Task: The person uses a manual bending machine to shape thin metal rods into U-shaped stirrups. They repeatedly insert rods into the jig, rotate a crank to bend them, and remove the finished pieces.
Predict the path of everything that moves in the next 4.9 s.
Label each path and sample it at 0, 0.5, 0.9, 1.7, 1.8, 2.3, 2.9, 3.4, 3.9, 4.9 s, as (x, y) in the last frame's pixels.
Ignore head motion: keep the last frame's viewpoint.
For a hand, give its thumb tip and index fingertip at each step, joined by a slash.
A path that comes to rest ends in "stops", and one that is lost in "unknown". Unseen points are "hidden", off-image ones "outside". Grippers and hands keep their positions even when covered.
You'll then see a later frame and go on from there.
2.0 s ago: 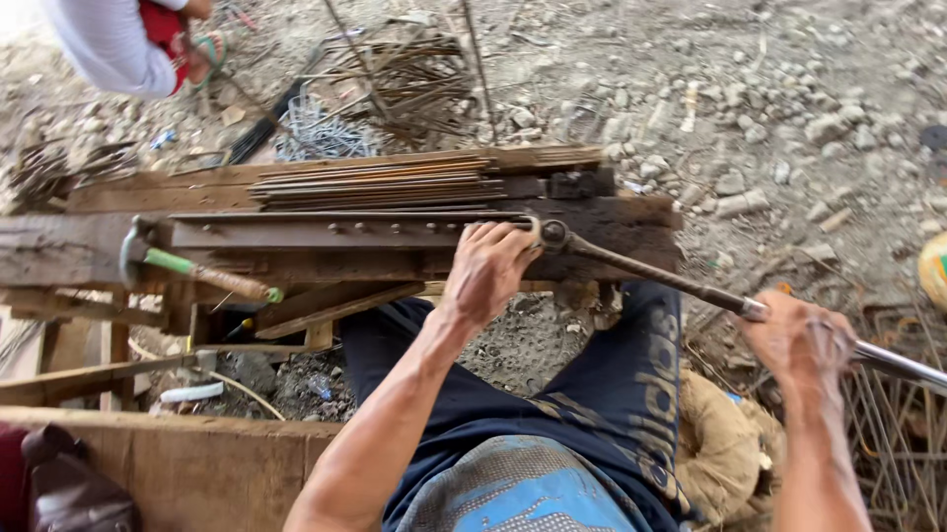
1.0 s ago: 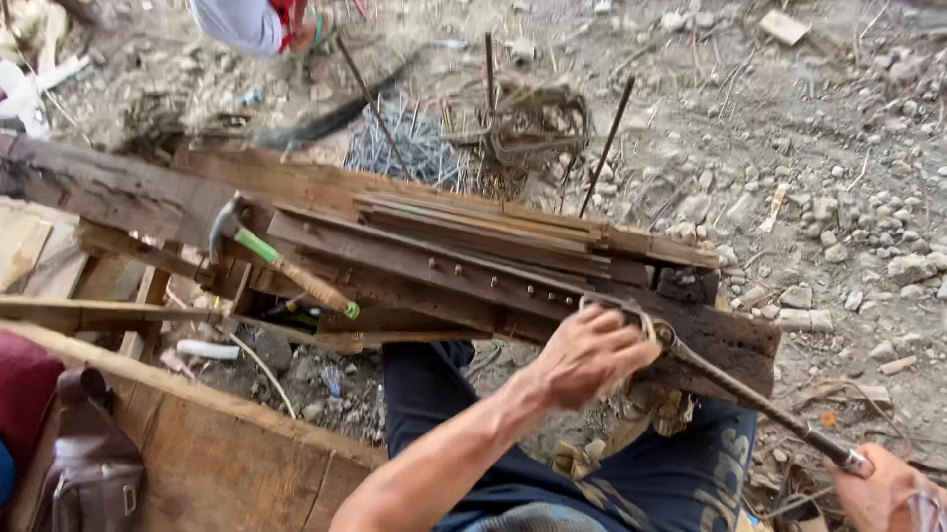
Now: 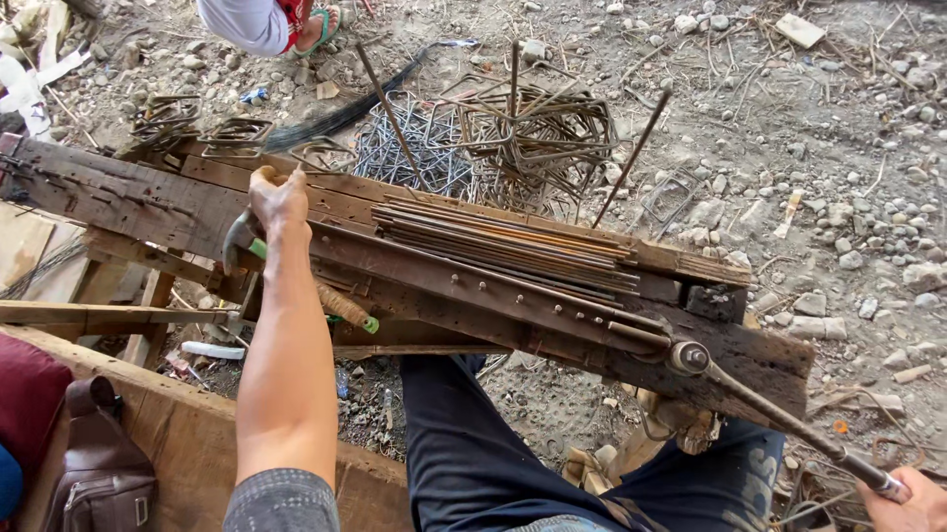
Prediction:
long steel bending lever: (836, 451) (837, 453) (827, 457) (861, 439) (894, 440) (854, 264) stops
thin rusty metal rod: hidden hidden (499, 228) (621, 248) (687, 287) (822, 412) (867, 410) (873, 482) (851, 408) (608, 341)
left hand: (299, 173)/(278, 168) (479, 228)/(479, 202) (498, 241)/(498, 224) (553, 281)/(567, 272) (636, 328)/(653, 326) (818, 470)/(802, 459) (678, 457)/(677, 448) (671, 454)/(672, 448) (646, 435)/(648, 433) (615, 348)/(621, 347)
right hand: (862, 478)/(880, 509) (860, 465)/(871, 505) (853, 474)/(863, 496) (840, 461)/(899, 433) (829, 440)/(831, 420) (778, 522)/(755, 506) (904, 495)/(883, 485) (923, 473)/(899, 475) (852, 423)/(845, 450) (723, 393)/(718, 390)

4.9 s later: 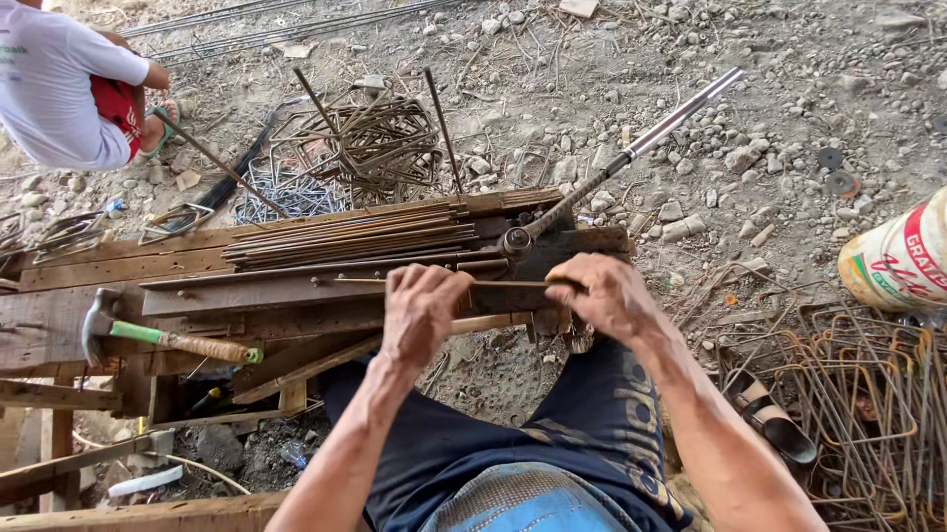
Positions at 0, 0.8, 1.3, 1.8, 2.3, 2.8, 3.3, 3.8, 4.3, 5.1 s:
long steel bending lever: (621, 160) (621, 160) (621, 160) (621, 160) (613, 164) (632, 168) (643, 177) (692, 240) (693, 355) (696, 268)
thin rusty metal rod: (451, 282) (423, 264) (431, 262) (430, 261) (416, 261) (406, 263) (405, 265) (406, 266) (398, 268) (389, 270)
left hand: (460, 287)/(467, 285) (397, 271)/(394, 260) (394, 267)/(393, 260) (395, 267)/(394, 260) (393, 265)/(394, 259) (393, 263)/(395, 254) (393, 266)/(393, 257) (394, 272)/(394, 258) (396, 271)/(396, 263) (395, 269)/(389, 277)
right hand: (546, 284)/(548, 285) (526, 261)/(527, 260) (523, 260)/(524, 259) (525, 259)/(527, 258) (599, 190)/(585, 175) (653, 162)/(643, 149) (667, 179)/(662, 162) (712, 226)/(731, 238) (710, 370)/(723, 388) (688, 280)/(705, 249)

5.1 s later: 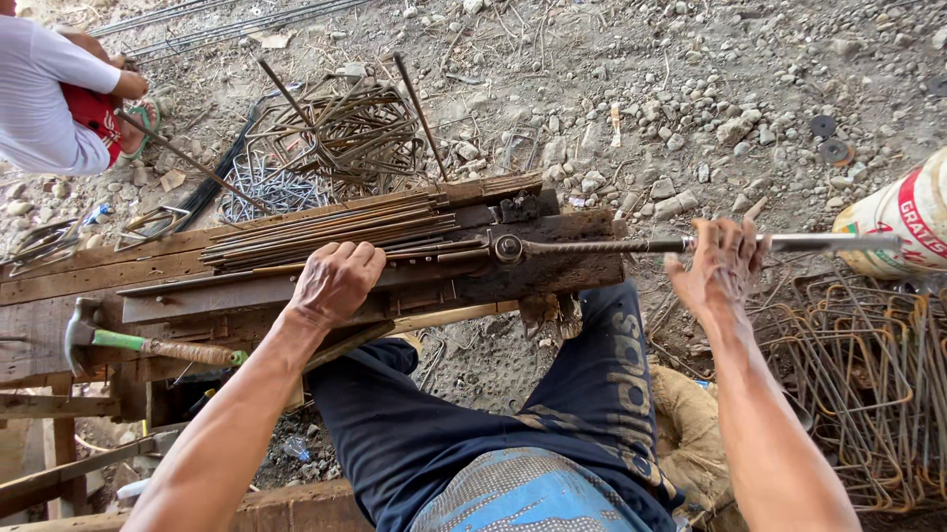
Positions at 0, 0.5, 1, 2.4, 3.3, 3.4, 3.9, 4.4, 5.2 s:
long steel bending lever: (684, 244) (604, 138) (604, 138) (604, 138) (627, 148) (628, 153) (634, 161) (682, 248) (685, 328)
thin rusty metal rod: (370, 262) (449, 241) (659, 195) (499, 245) (513, 238) (515, 239) (516, 249) (513, 292) (492, 318)
left hand: (376, 260)/(369, 268) (421, 275)/(428, 276) (536, 312)/(534, 293) (437, 268)/(436, 253) (433, 262)/(434, 249) (432, 263)/(433, 250) (429, 266)/(430, 253) (431, 291)/(425, 265) (471, 388)/(485, 376)
right hand: (676, 257)/(692, 224) (571, 280)/(566, 261) (664, 270)/(666, 261) (584, 236)/(586, 240) (636, 123)/(628, 111) (635, 153)/(627, 154) (630, 171)/(654, 175) (670, 254)/(689, 259) (678, 335)/(696, 343)

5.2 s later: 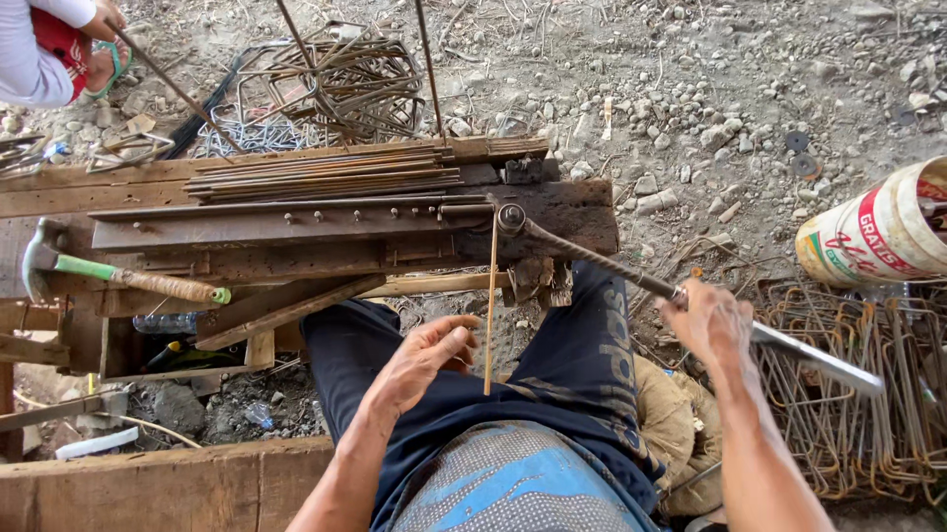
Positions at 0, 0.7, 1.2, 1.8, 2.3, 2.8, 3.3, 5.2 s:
long steel bending lever: (673, 294) (678, 239) (680, 241) (678, 248) (678, 244) (666, 209) (666, 209) (628, 127)
thin rusty metal rod: (493, 266) (503, 268) (507, 259) (452, 261) (459, 253) (487, 229) (499, 219) (498, 199)
left hand: (468, 332)/(480, 324) (518, 346)/(516, 355) (527, 327)/(527, 309) (475, 361)/(475, 344) (491, 361)/(487, 343) (529, 346)/(518, 332) (431, 257)/(427, 238) (451, 260)/(433, 214)
right hand: (665, 303)/(681, 312) (663, 247)/(685, 247) (668, 245)/(681, 243) (668, 248)/(683, 250) (664, 250)/(680, 245) (498, 305)/(493, 297) (566, 243)/(559, 247) (632, 139)/(649, 135)

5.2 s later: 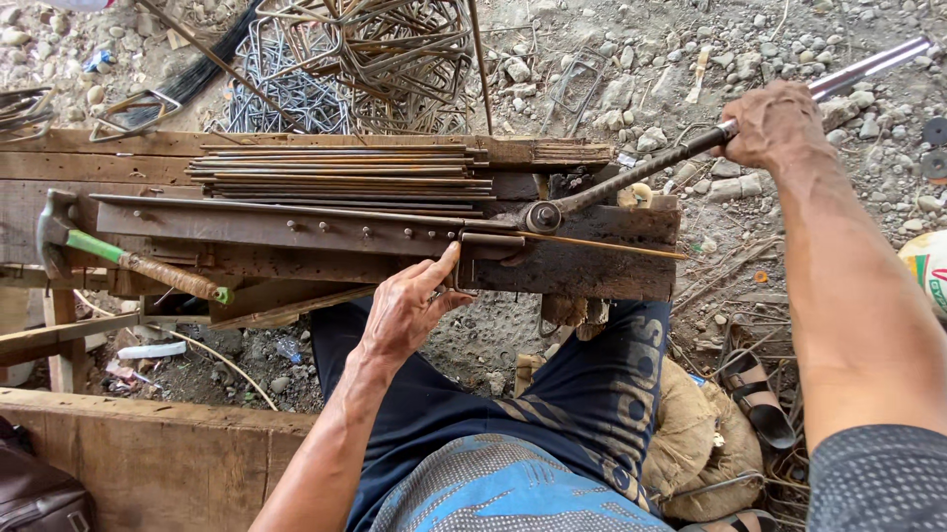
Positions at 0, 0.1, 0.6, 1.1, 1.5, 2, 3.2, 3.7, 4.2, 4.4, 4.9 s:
long steel bending lever: (721, 134) (720, 133) (752, 224) (738, 350) (730, 367) (740, 330) (744, 319) (745, 310) (750, 260) (748, 213) (709, 134)
thin rusty metal rod: (533, 236) (531, 235) (530, 251) (524, 280) (519, 283) (526, 266) (507, 236) (489, 238) stops
left hand: (468, 300)/(455, 243) (467, 302)/(453, 241) (461, 297)/(452, 241) (468, 345)/(472, 323) (500, 380)/(508, 372) (532, 374)/(522, 390) (476, 236)/(476, 232) (516, 312)/(515, 283) (511, 309)/(519, 280) (513, 309)/(523, 281) (508, 306)/(527, 277)
right hand: (722, 145)/(746, 145) (716, 154)/(740, 147) (745, 216)/(775, 235) (716, 342)/(749, 361) (718, 364)/(740, 380) (713, 328)/(747, 346) (735, 312)/(752, 326) (734, 306)/(754, 321) (741, 256)/(767, 278) (740, 203)/(764, 227) (714, 136)/(729, 140)

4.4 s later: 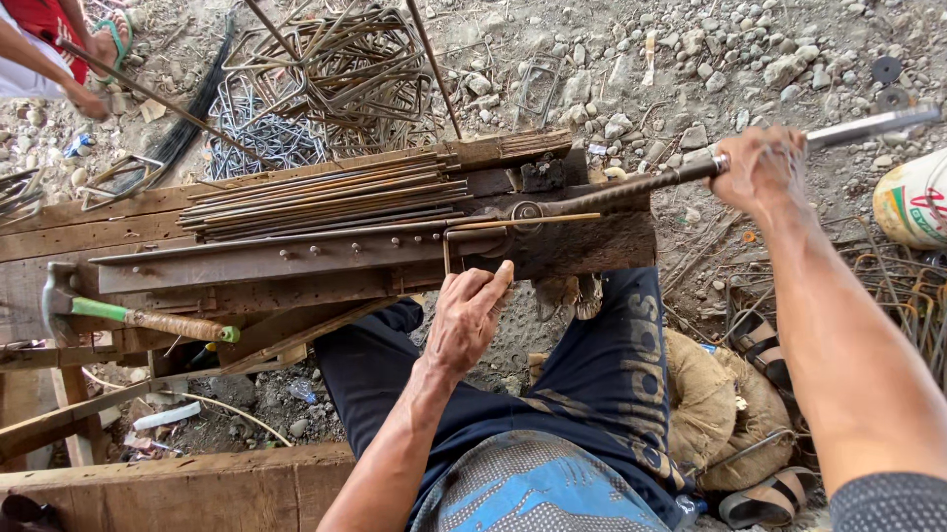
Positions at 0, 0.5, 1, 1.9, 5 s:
long steel bending lever: (710, 166) (662, 104) (667, 111) (724, 210) (704, 257)
thin rusty metal rod: (476, 226) (474, 225) (479, 227) (490, 233) (487, 257)
left hand: (506, 293)/(510, 262) (502, 291)/(513, 260) (502, 292)/(508, 259) (510, 288)/(505, 293) (490, 302)/(500, 267)
right hand: (702, 159)/(729, 176) (667, 104)/(682, 105) (675, 101)/(680, 105) (704, 222)/(747, 233) (725, 276)/(732, 262)

